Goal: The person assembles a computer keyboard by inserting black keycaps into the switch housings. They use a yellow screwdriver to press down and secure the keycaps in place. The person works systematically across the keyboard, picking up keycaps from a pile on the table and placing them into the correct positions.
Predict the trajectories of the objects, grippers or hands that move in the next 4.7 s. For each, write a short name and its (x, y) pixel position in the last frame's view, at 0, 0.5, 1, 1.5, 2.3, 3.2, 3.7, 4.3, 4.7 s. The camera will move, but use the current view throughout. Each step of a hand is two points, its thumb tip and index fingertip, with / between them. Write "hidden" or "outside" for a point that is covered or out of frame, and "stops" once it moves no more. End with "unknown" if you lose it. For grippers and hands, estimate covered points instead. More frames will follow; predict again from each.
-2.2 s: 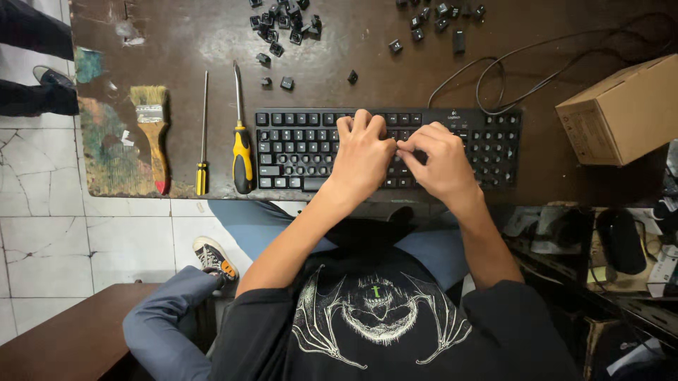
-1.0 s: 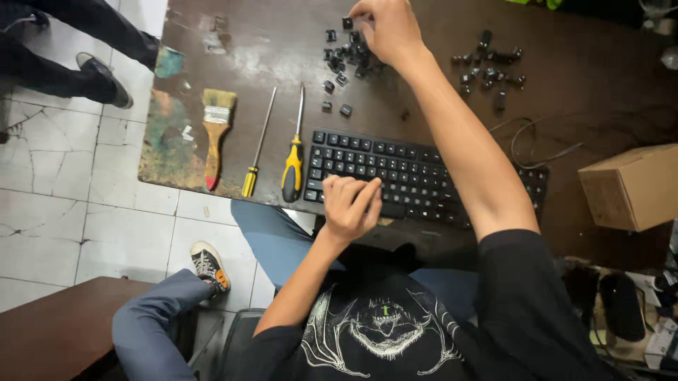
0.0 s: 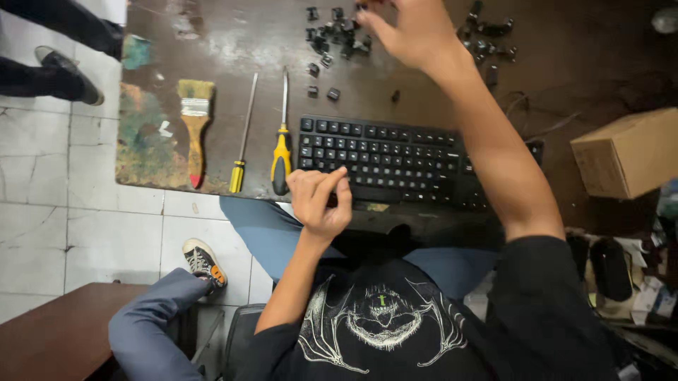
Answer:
black keycap: (395, 96) (395, 96) (396, 97) (433, 147) (448, 166) (441, 162) hidden hidden hidden
black keycap: (333, 94) (333, 94) (333, 94) (333, 94) (333, 94) (333, 94) (333, 94) (401, 123) (464, 166)
left hand: (341, 178)/(344, 171) (344, 176)/(346, 171) (340, 173)/(343, 168) (421, 158)/(423, 139) (439, 169)/(446, 163) (439, 166)/(432, 167) (406, 133)/(405, 133) (406, 128)/(407, 119) (459, 174)/(467, 162)
right hand: (361, 14)/(369, 9) (387, 96)/(388, 85) (402, 106)/(392, 93) (432, 153)/(433, 138) (450, 170)/(454, 164) (443, 168)/(447, 169) (446, 171)/(445, 168) (477, 164)/(477, 158) (468, 164)/(464, 159)

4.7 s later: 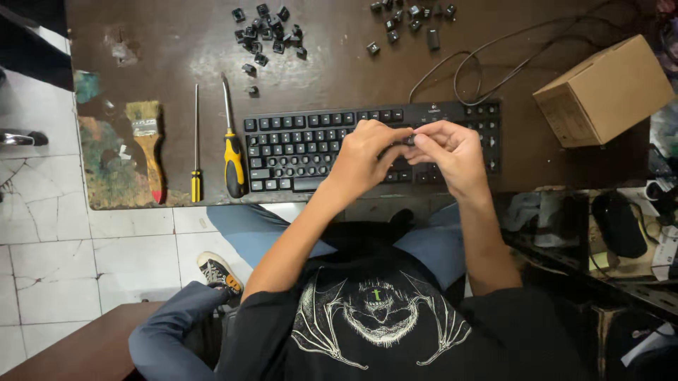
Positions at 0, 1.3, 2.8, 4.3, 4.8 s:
black keycap: (261, 59) (261, 59) (270, 59) (266, 160) (263, 163)
left hand: (406, 148)/(409, 134) (404, 145)/(401, 149) (271, 69)/(278, 52) (269, 167)/(266, 160) (263, 165)/(262, 162)
right hand: (417, 137)/(415, 133) (412, 138)/(409, 141) (392, 155)/(379, 154) (277, 164)/(272, 158) (274, 166)/(269, 161)

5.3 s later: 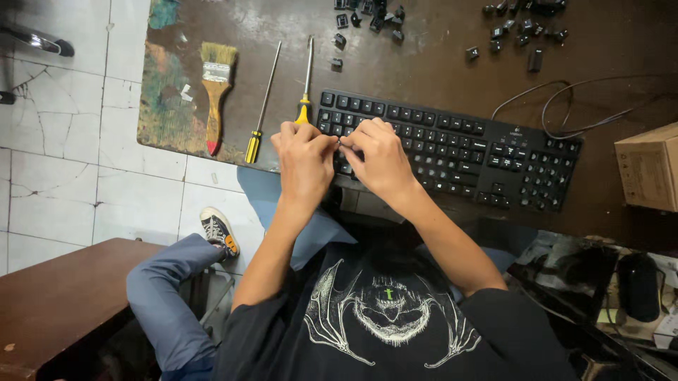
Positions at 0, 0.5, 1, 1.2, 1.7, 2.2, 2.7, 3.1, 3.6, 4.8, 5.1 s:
black keycap: (397, 36) (397, 36) (397, 36) (398, 36) (398, 38) (399, 39) (398, 36) (386, 55) (351, 141) stops
left hand: (336, 143)/(336, 145) (330, 143)/(333, 144) (327, 136)/(332, 128) (327, 135)/(332, 127) (315, 133)/(319, 125) (335, 38)/(343, 35) (339, 44)/(343, 39) (347, 64)/(350, 55) (346, 145)/(345, 140) stops
right hand: (344, 144)/(345, 145) (345, 145)/(342, 143) (393, 67)/(385, 64) (365, 60)/(365, 57) (366, 35)/(354, 32) (401, 45)/(399, 39) (400, 42)/(398, 30) (385, 57)/(383, 49) (363, 148)/(359, 135) (357, 143)/(357, 148) (357, 143)/(356, 146)

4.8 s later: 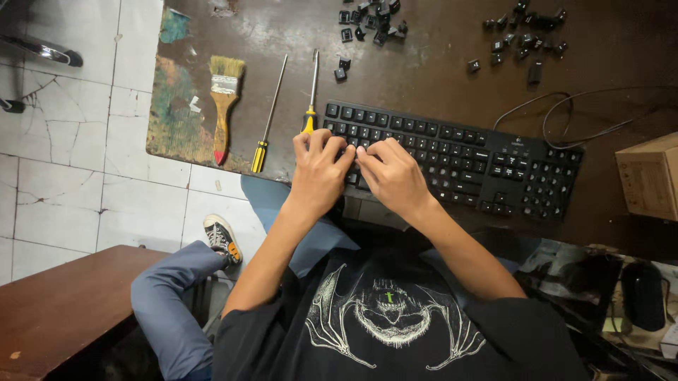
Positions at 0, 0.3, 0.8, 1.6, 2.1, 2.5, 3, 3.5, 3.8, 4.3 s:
black keycap: (359, 34) (359, 34) (359, 34) (359, 34) (359, 34) (373, 117) (364, 157) stops
left hand: (351, 154)/(352, 152) (351, 154)/(351, 151) (351, 156)/(351, 152) (339, 179)/(351, 158) (345, 153)/(346, 150) (347, 146)/(346, 131) (361, 159)/(361, 153) stops
right hand: (361, 153)/(360, 158) (361, 154)/(359, 156) (360, 156)/(359, 152) (385, 74)/(384, 70) (366, 38)/(366, 33) (376, 125)/(372, 108) (369, 161)/(366, 149) (370, 157)/(370, 157) stops

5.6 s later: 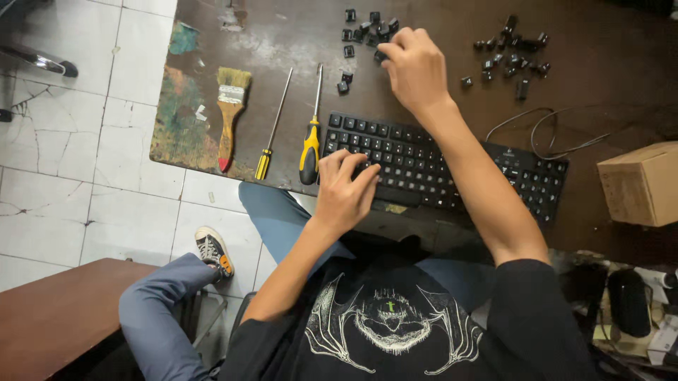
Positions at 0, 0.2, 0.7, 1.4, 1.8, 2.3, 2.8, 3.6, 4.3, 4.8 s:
yellow and black flathead screwdriver: (314, 127) (314, 127) (314, 127) (314, 127) (314, 127) (314, 127) (314, 127) (313, 128) (313, 128) (295, 139)
black keycap: (379, 55) (379, 59) (391, 130) (390, 149) (381, 161) (379, 167) (380, 169) hidden hidden hidden
left hand: (375, 176)/(376, 167) (372, 176)/(373, 168) (383, 141)/(383, 125) (385, 155)/(391, 144) (374, 163)/(376, 158) (375, 168)/(375, 169) (379, 166)/(373, 172) (363, 104)/(367, 98) (319, 154)/(304, 141) (284, 168)/(287, 150)
right hand: (386, 62)/(382, 49) (388, 57)/(384, 61) (398, 123)/(390, 119) (393, 144)/(387, 139) (388, 162)/(389, 150) (385, 170)/(383, 166) (383, 167)/(384, 171) (381, 175)/(380, 165) (387, 167)/(385, 170) (381, 168)/(382, 169)

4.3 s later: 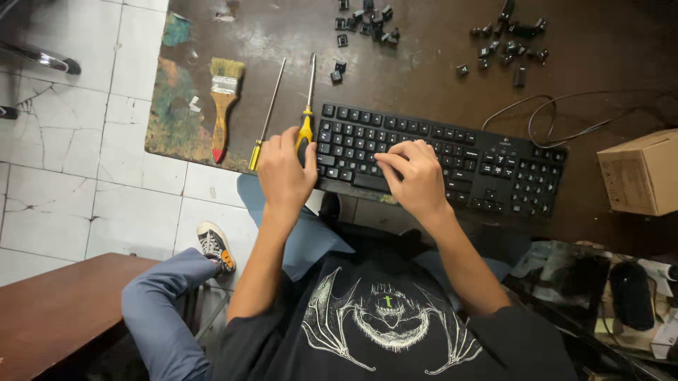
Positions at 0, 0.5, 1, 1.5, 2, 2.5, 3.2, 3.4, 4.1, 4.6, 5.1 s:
yellow and black flathead screwdriver: (307, 119) (289, 129) (324, 206) (343, 204) (343, 212) (334, 213) (298, 180) (289, 140) (289, 103) (288, 110) (288, 110)
black keycap: hidden hidden hidden hidden (373, 162) (373, 157) (377, 154) (387, 132) (393, 52) (388, 138) (407, 94)
left hand: (313, 144)/(298, 131) (276, 157)/(279, 139) (316, 222)/(315, 210) (337, 220)/(330, 210) (334, 235)/(331, 219) (325, 234)/(322, 222) (290, 202)/(287, 191) (289, 164)/(278, 149) (298, 124)/(281, 123) (382, 149)/(382, 138) (361, 134)/(364, 132)
right hand: (381, 157)/(379, 160) (375, 158)/(375, 159) (375, 157)/(376, 158) (376, 158)/(375, 160) (373, 159)/(372, 157) (375, 159)/(372, 153) (376, 157)/(374, 152) (388, 133)/(384, 132) (395, 54)/(397, 49) (393, 144)/(393, 130) (394, 102)/(413, 94)

